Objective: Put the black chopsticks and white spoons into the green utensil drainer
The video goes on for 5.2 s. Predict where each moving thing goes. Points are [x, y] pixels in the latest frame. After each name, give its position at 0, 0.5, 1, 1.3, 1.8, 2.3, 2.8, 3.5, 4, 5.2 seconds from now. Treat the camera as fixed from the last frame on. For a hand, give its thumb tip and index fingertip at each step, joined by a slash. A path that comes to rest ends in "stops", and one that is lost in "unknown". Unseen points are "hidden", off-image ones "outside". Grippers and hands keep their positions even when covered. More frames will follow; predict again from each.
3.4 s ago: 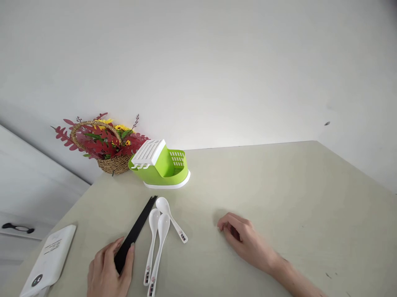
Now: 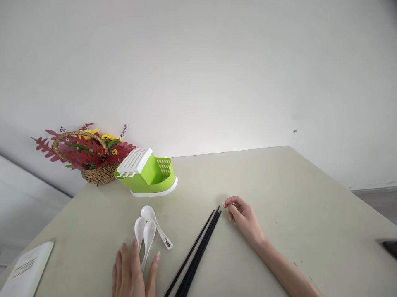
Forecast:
bunch of white spoons: [148, 233] [148, 231] [149, 228] [150, 227] [150, 230] [150, 230] [150, 227] [151, 223] [151, 224] [234, 242]
left hand: [154, 262]/[133, 242] [163, 246]/[141, 230] [165, 237]/[144, 225] [161, 242]/[148, 225] [157, 245]/[143, 225] [156, 262]/[137, 238] [152, 250]/[138, 230] [156, 231]/[136, 228] [150, 234]/[143, 246] [225, 256]/[224, 258]
right hand: [228, 207]/[226, 207] [229, 209]/[226, 208] [228, 209]/[225, 209] [229, 209]/[225, 208] [228, 209]/[225, 209] [228, 210]/[225, 209] [227, 211]/[224, 210] [228, 211]/[224, 210] [227, 211]/[224, 210] [247, 195]/[245, 194]

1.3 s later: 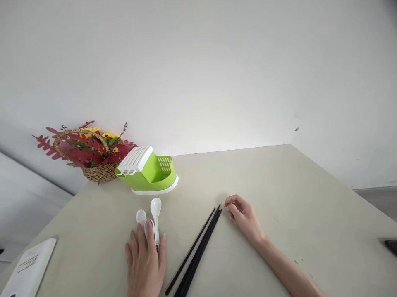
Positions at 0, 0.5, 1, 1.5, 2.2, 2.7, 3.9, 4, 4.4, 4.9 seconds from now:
bunch of white spoons: [151, 224] [151, 227] [151, 227] [151, 224] [152, 221] [152, 221] [234, 239] [235, 240] [239, 242] [238, 245]
left hand: [162, 240]/[148, 222] [157, 242]/[144, 222] [157, 259]/[138, 235] [153, 247]/[139, 228] [157, 229]/[137, 225] [151, 232]/[144, 243] [225, 254]/[224, 255] [227, 255]/[225, 256] [229, 259]/[226, 255] [231, 264]/[221, 254]
right hand: [229, 207]/[226, 206] [229, 207]/[226, 207] [229, 208]/[225, 207] [228, 209]/[225, 208] [229, 209]/[225, 208] [228, 209]/[225, 208] [248, 193]/[246, 193] stops

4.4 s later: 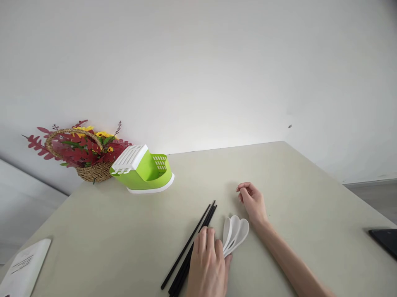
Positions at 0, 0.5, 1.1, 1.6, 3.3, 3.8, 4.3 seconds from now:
bunch of white spoons: [233, 237] [231, 240] [226, 249] stops
green and white utensil drainer: [144, 171] [144, 171] [144, 171] [146, 171] [214, 166] [222, 169] [222, 169]
left hand: [223, 253]/[220, 250] [224, 258]/[215, 249] [158, 180]/[149, 169] [147, 169]/[141, 157] [232, 168]/[233, 160] [245, 177]/[245, 166] [236, 174]/[239, 159]
right hand: [240, 191]/[239, 190] [240, 192]/[238, 190] [241, 191]/[238, 189] [239, 192]/[238, 190] [229, 197]/[226, 197] unknown

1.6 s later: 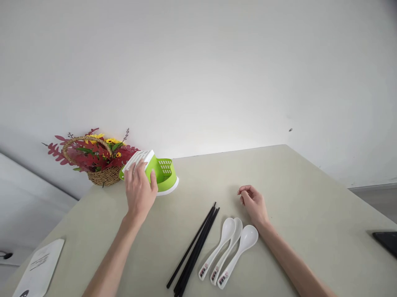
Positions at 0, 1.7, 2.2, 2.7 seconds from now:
green and white utensil drainer: [152, 174] [216, 169] [223, 172] [223, 172]
left hand: [153, 173]/[148, 162] [232, 170]/[233, 163] [245, 179]/[245, 169] [236, 176]/[239, 162]
right hand: [241, 194]/[240, 193] [232, 199]/[228, 199] unknown

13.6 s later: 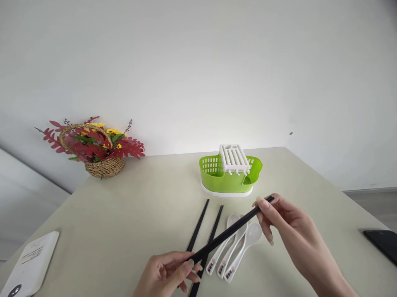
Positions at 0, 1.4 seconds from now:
pair of black chopsticks: [231, 230] [214, 156]
right hand: [260, 199]/[267, 226] [212, 136]/[219, 142]

